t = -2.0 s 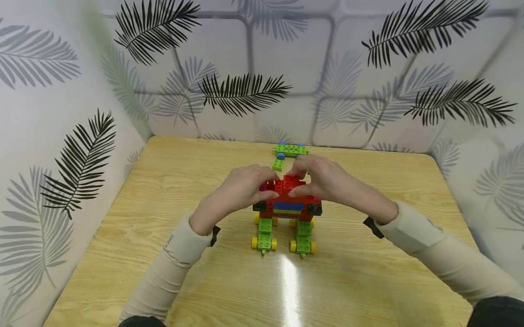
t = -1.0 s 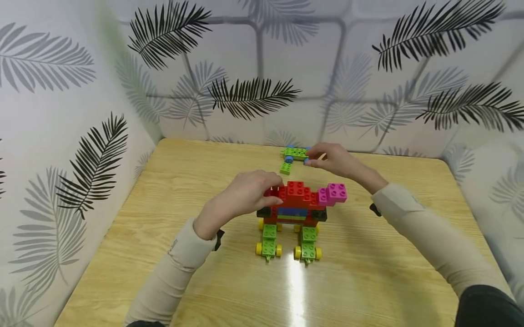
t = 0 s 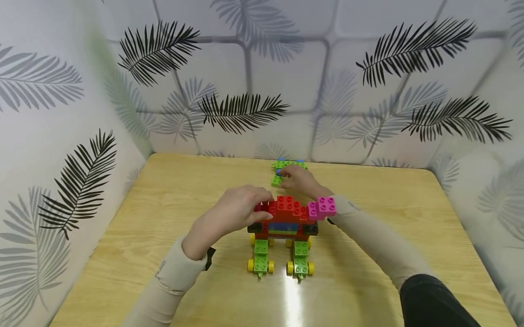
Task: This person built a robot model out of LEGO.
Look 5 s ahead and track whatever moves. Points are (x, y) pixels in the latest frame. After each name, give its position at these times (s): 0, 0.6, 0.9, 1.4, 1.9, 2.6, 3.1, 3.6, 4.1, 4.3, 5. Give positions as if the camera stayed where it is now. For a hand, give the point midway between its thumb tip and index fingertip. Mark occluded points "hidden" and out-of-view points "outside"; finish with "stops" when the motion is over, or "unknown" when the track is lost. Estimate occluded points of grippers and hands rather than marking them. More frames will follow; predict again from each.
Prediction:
small lime green square brick: (277, 182) (276, 181) (277, 181) (278, 184) (288, 179) (302, 164) (301, 172) (290, 184) (288, 196) stops
right hand: (279, 178) (277, 178) (277, 177) (278, 182) (286, 178) (301, 165) (302, 171) (294, 180) (289, 190) stops

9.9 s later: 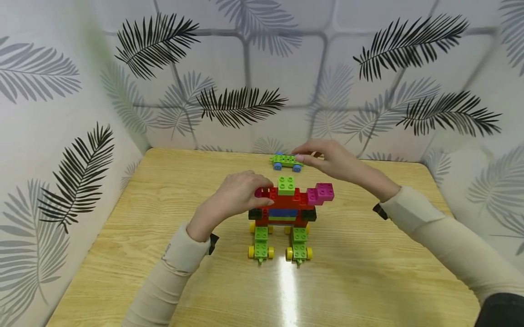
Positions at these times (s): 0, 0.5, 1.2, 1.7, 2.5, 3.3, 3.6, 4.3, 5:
green car base with blue wheels: (287, 161) (287, 161) (287, 161) (283, 161) (290, 165) (298, 151) (298, 147) (292, 171) (287, 178)
left hand: (273, 193) (273, 195) (272, 195) (270, 193) (263, 186) stops
right hand: (294, 157) (297, 150) (291, 158) (286, 160) (289, 166) (297, 152) (298, 151) (290, 169) (287, 176)

